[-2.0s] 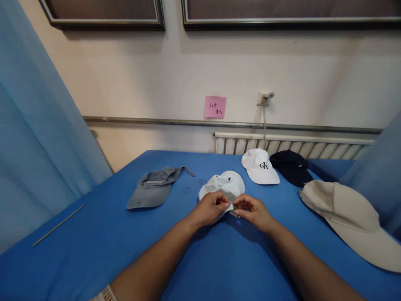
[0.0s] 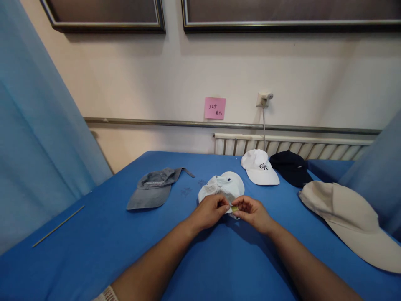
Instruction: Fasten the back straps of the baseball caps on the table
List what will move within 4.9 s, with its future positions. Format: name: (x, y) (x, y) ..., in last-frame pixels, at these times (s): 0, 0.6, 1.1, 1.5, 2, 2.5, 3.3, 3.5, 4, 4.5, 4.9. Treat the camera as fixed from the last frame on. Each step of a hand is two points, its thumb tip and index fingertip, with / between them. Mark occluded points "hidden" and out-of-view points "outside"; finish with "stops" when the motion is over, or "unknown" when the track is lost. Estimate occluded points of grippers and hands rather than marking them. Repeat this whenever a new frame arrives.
left hand: (229, 208)/(229, 211) (229, 208)/(230, 210) (231, 210)/(232, 205) (231, 212)/(230, 212) (231, 211)/(231, 210) (230, 210)/(230, 209) (229, 210)/(230, 207) (229, 209)/(230, 207) (234, 213)/(234, 209) (225, 220)/(224, 218) (226, 219)/(224, 218)
right hand: (233, 214)/(233, 207) (231, 214)/(233, 209) (233, 211)/(235, 206) (233, 214)/(235, 208) (232, 216)/(234, 209) (234, 212)/(236, 206) (233, 211)/(236, 206) (233, 213)/(235, 208) (232, 212)/(235, 204) (241, 195)/(241, 200) (231, 214)/(232, 210)

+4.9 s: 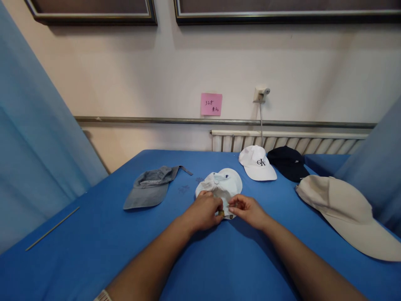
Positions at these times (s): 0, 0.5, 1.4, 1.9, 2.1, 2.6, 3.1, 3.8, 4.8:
pale blue baseball cap: (221, 190) (221, 189) (221, 189) (220, 184) (220, 180) (223, 182) stops
left hand: (223, 216)/(222, 215) (223, 215)/(223, 215) (220, 213)/(221, 211) (220, 199)/(219, 198) (224, 199)/(221, 199) (229, 203)/(226, 201) (230, 207)/(228, 206) (228, 200)/(229, 202) (228, 197)/(228, 196)
right hand: (229, 210)/(229, 206) (230, 214)/(231, 212) (239, 195)/(242, 206) (230, 203)/(229, 198) (237, 195)/(240, 183) (236, 193)/(237, 199) (230, 199)/(235, 195) (232, 199)/(232, 191) (229, 202)/(231, 193)

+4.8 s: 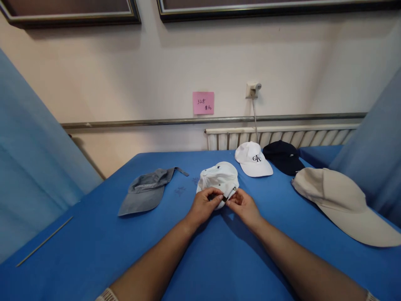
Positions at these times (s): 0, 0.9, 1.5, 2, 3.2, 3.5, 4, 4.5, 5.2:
right hand: (225, 202)/(227, 193) (222, 207)/(224, 198) (223, 209)/(224, 201) (222, 208)/(223, 197) (225, 203)/(224, 193) (225, 202)/(224, 193) (225, 202)/(224, 193) stops

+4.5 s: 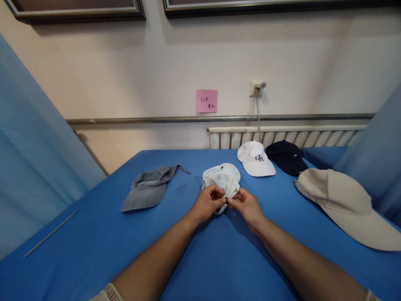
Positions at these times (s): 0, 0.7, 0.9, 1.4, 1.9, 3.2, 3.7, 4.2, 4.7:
left hand: (229, 201)/(223, 196) (229, 201)/(222, 195) (229, 202)/(222, 195) (227, 200)/(223, 195) (227, 201)/(227, 195) (219, 192)/(222, 188) (215, 189)/(218, 189) (218, 194)/(222, 193) (227, 199)/(224, 205)
right hand: (227, 200)/(227, 191) (227, 200)/(229, 190) (226, 200)/(228, 191) (226, 200)/(227, 191) (226, 199)/(228, 192) (229, 196)/(228, 196) (226, 205)/(228, 193) (230, 197)/(230, 200) (229, 199)/(234, 206)

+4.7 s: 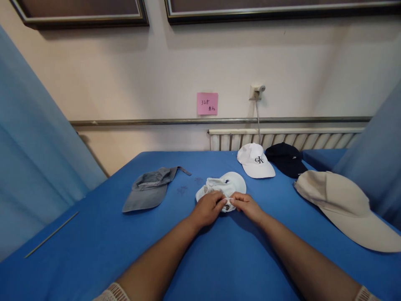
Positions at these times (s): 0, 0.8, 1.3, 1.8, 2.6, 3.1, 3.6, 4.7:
left hand: (227, 200)/(225, 206) (229, 202)/(225, 198) (219, 202)/(226, 204) (219, 203)/(226, 206) (225, 196)/(223, 193) (226, 197)/(222, 201) (226, 198)/(221, 203) (223, 202)/(221, 206)
right hand: (229, 200)/(235, 208) (230, 196)/(235, 206) (229, 199)/(232, 197) (227, 203)/(229, 198) (233, 198)/(232, 195) (234, 200)/(231, 195) stops

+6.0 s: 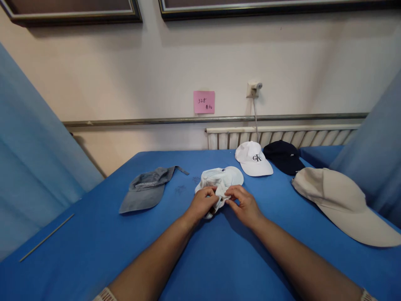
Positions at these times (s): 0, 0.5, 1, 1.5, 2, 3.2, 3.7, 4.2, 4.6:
left hand: (217, 198)/(214, 204) (217, 202)/(212, 204) (218, 200)/(213, 204) (219, 198)/(214, 203) (221, 198)/(215, 201) (223, 199)/(223, 200) (224, 203)/(223, 203) (221, 196)/(220, 193) (217, 191)/(216, 187)

